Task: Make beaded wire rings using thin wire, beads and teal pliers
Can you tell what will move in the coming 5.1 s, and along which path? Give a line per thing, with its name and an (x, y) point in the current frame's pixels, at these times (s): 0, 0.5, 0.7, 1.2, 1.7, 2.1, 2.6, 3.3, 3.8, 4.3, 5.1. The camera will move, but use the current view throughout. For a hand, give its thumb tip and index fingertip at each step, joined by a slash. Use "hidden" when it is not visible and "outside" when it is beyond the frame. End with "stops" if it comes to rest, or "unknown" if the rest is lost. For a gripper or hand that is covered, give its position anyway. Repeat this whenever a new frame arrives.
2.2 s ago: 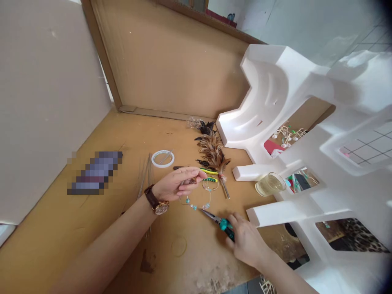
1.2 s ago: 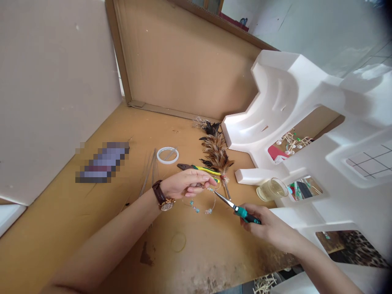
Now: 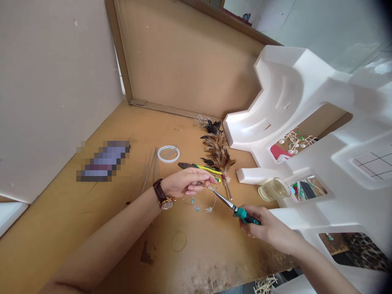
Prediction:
teal-handled needle-nose pliers: (241, 213) (241, 213) (241, 214) (241, 214) (238, 215) (240, 214) (244, 210) (244, 203) (238, 199) (240, 198) (242, 199)
wire ring with blue and clear beads: (203, 198) (204, 199) (204, 198) (204, 199) (205, 196) (208, 194) (214, 186) (214, 189) (215, 193) (217, 193) (219, 193)
left hand: (210, 177)/(216, 183) (210, 177)/(216, 183) (209, 177)/(216, 184) (209, 177)/(216, 183) (210, 176)/(217, 182) (211, 175)/(219, 179) (214, 172)/(215, 176) (213, 173)/(211, 180) (216, 175)/(214, 183) (217, 176)/(213, 184) (218, 178)/(217, 186)
right hand: (245, 227)/(241, 226) (245, 228)/(241, 226) (244, 228)/(240, 226) (245, 228)/(239, 226) (243, 229)/(238, 229) (243, 227)/(240, 228) (243, 221)/(240, 221) (248, 215)/(245, 199) (243, 205)/(243, 190) (244, 203)/(245, 189) (248, 204)/(248, 190)

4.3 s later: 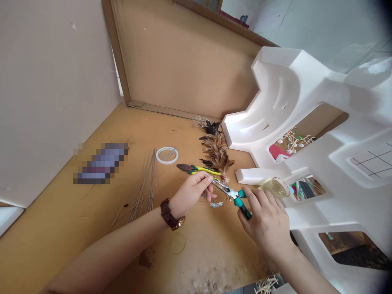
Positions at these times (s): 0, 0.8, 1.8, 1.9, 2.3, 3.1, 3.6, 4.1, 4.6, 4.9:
teal-handled needle-nose pliers: (238, 198) (241, 199) (242, 200) (242, 200) (233, 209) (215, 217) stops
wire ring with blue and clear beads: (215, 194) (217, 194) (218, 193) (218, 193) (203, 182) (210, 195) (208, 192) (206, 182) (209, 183) (212, 188)
left hand: (215, 177)/(212, 185) (217, 179)/(215, 187) (218, 183)/(217, 185) (218, 183)/(217, 185) (205, 170)/(205, 172) (217, 181)/(217, 189) (213, 179)/(208, 187) (202, 165)/(203, 169) (205, 168)/(206, 173) (209, 173)/(208, 177)
right hand: (243, 204)/(243, 189) (246, 204)/(246, 191) (248, 206)/(248, 194) (248, 206)/(247, 195) (236, 218)/(233, 208) (225, 195)/(223, 189) (218, 177)/(215, 186) (213, 189)/(209, 184) (217, 188)/(215, 188) (223, 184)/(219, 185)

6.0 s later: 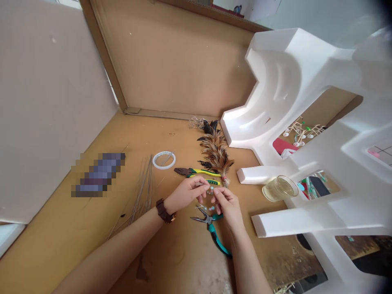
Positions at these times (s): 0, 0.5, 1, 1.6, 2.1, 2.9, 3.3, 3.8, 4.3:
wire ring with blue and clear beads: (207, 201) (200, 198) (191, 193) (180, 180) (174, 172) (164, 166) (152, 155) (154, 156) (159, 160)
bunch of thin straight wires: (145, 189) (145, 189) (145, 189) (145, 189) (145, 189) (145, 189) (145, 189) (147, 202) (139, 216)
left hand: (209, 187)/(208, 189) (202, 188)/(202, 189) (198, 180)/(197, 183) (186, 168)/(185, 171) (176, 159)/(176, 161) (153, 151)/(157, 151) (139, 142)/(143, 142) (142, 143)/(146, 143) (149, 145)/(153, 146)
right hand: (215, 189)/(211, 193) (213, 187)/(212, 187) (215, 186)/(216, 188) (221, 179)/(220, 178) (178, 203)/(180, 205) (180, 209)/(180, 207) (162, 198)/(159, 197) (165, 190)/(164, 191) (149, 221)/(151, 223)

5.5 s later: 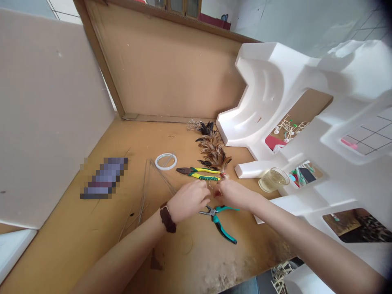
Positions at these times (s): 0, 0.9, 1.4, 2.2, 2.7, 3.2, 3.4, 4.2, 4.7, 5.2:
teal-handled needle-nose pliers: (217, 216) (217, 216) (217, 216) (216, 216) (225, 213) (244, 193) (242, 192) (242, 195) (242, 196) (250, 194)
right hand: (221, 197)/(221, 203) (214, 188)/(215, 188) (214, 186)/(216, 186) (222, 238)/(218, 205) (231, 219)/(231, 212) (251, 193)/(245, 184) (250, 192)/(243, 182) (250, 193)/(244, 186) (252, 199)/(244, 192) (262, 200)/(253, 193)

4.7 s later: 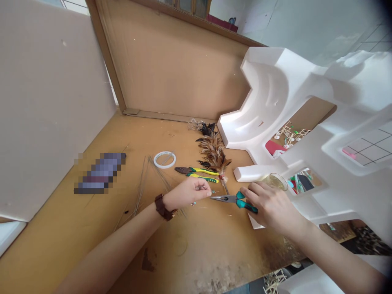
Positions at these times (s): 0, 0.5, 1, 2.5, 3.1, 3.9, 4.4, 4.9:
teal-handled needle-nose pliers: (240, 200) (249, 199) (248, 200) (239, 205) (220, 220) stops
left hand: (214, 194)/(208, 197) (212, 191)/(207, 191) (211, 187)/(204, 190) (211, 186)/(208, 192) (207, 187)/(204, 190) (195, 182)/(192, 183) (199, 186)/(197, 188) (207, 184)/(204, 188)
right hand: (250, 203)/(243, 196) (261, 205)/(251, 197) (257, 201)/(248, 188) (245, 213)/(239, 200) (220, 232)/(216, 211) (222, 187)/(223, 191) (221, 189)/(220, 192) (221, 195)/(215, 195)

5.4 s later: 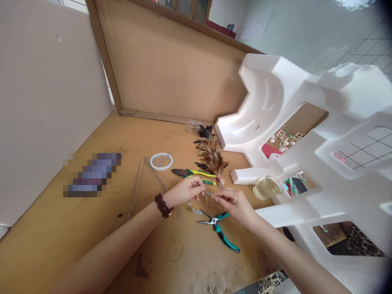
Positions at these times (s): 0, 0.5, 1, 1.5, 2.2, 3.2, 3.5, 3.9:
wire ring with blue and clear beads: (197, 203) (205, 204) (206, 208) (201, 194) (207, 200) (209, 207) (211, 206) (213, 209)
left hand: (205, 188)/(203, 191) (209, 196)/(211, 195) (210, 193)/(209, 195) (204, 176)/(204, 182) (210, 182)/(209, 188) (208, 190)/(208, 195) (209, 190)/(211, 194) (212, 193)/(211, 198)
right hand: (215, 199)/(211, 199) (214, 195)/(210, 196) (217, 193)/(214, 194) (212, 201)/(208, 200) (219, 192)/(217, 202) (216, 200)/(211, 202) (221, 197)/(216, 200) (223, 199)/(219, 198)

